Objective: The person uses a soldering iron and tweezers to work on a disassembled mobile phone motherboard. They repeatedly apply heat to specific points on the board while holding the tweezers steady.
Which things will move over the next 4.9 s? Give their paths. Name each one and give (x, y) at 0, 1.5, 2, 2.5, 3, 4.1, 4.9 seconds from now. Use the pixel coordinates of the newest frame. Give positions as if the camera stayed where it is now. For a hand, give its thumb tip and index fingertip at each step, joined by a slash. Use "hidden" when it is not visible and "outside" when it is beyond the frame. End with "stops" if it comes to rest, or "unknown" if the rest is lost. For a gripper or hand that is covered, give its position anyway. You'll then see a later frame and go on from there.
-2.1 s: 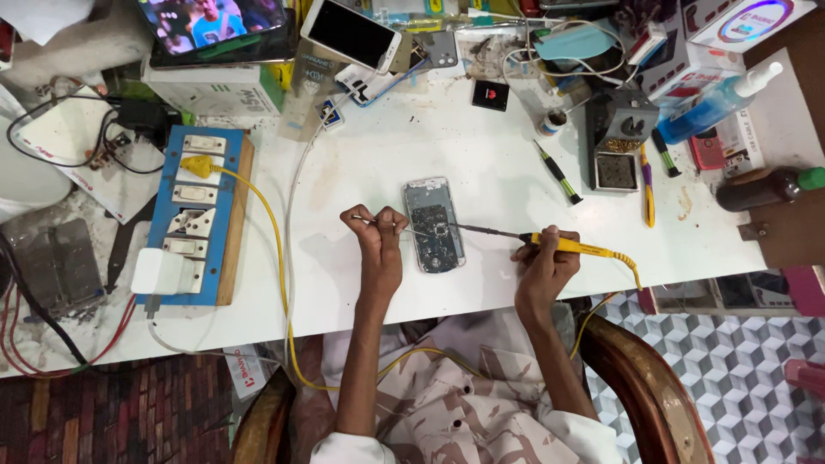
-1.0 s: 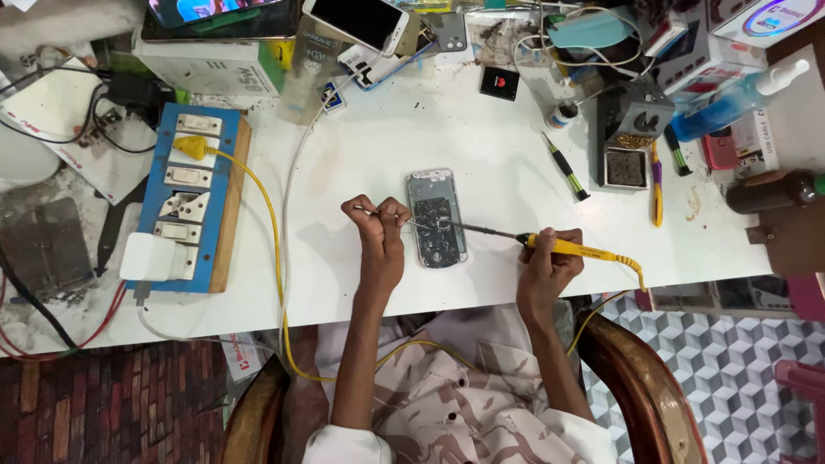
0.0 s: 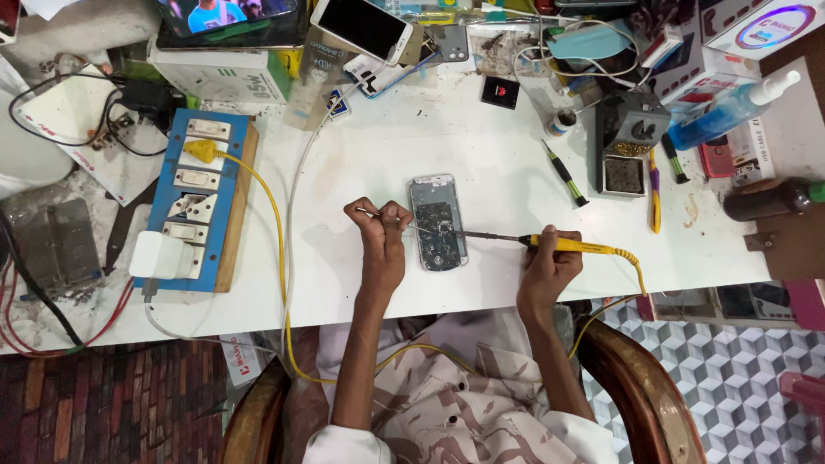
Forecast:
yellow soldering iron: (535, 241) (537, 231) (539, 232) (542, 233) (545, 233) (538, 231) (524, 204)
right hand: (552, 227)/(545, 243) (553, 217)/(545, 230) (560, 218)/(545, 233) (562, 219)/(552, 236) (566, 220)/(556, 233) (556, 218)/(548, 232) (538, 183)/(536, 200)

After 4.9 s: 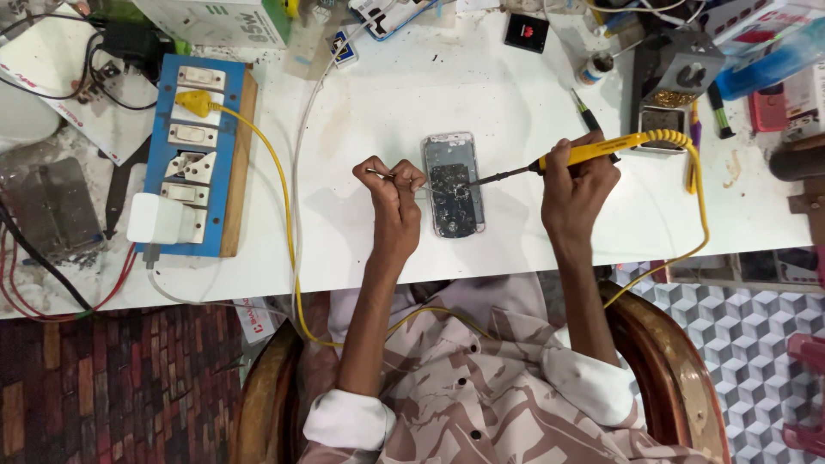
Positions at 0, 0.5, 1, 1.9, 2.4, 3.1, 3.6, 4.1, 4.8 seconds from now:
yellow soldering iron: (547, 162) (555, 168) (578, 198) (561, 227) (569, 226) (567, 222) (558, 224) (558, 229) (547, 228)
right hand: (563, 139)/(560, 159) (573, 149)/(562, 167) (600, 183)/(583, 200) (585, 211)/(573, 226) (596, 213)/(580, 225) (586, 203)/(579, 223) (579, 208)/(567, 221) (583, 212)/(572, 222) (566, 213)/(562, 221)

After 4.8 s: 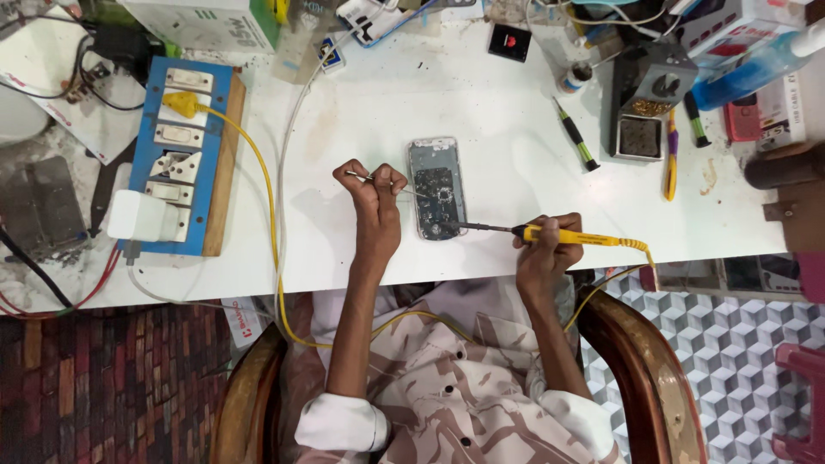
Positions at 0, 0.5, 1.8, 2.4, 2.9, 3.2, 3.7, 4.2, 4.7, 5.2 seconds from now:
yellow soldering iron: (532, 233) (524, 247) (551, 239) (554, 229) (544, 230) (548, 230) (546, 232) (546, 231) (536, 225) (535, 215)
right hand: (551, 219)/(547, 227) (537, 239)/(533, 243) (572, 227)/(558, 249) (577, 218)/(563, 235) (564, 215)/(551, 232) (570, 216)/(555, 231) (568, 218)/(550, 233) (570, 217)/(553, 228) (555, 209)/(543, 221) (549, 198)/(542, 214)

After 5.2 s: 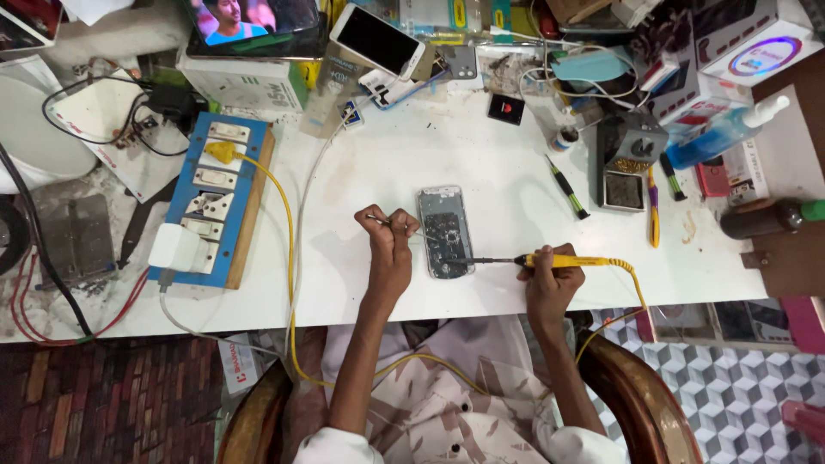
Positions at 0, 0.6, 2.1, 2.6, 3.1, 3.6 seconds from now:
yellow soldering iron: (532, 260) (538, 263) (545, 279) (548, 276) (542, 272) (550, 266)
right hand: (545, 245)/(538, 260) (553, 248)/(545, 264) (561, 262)/(557, 277) (564, 259)/(560, 275) (555, 257)/(552, 275) (568, 246)/(561, 261)

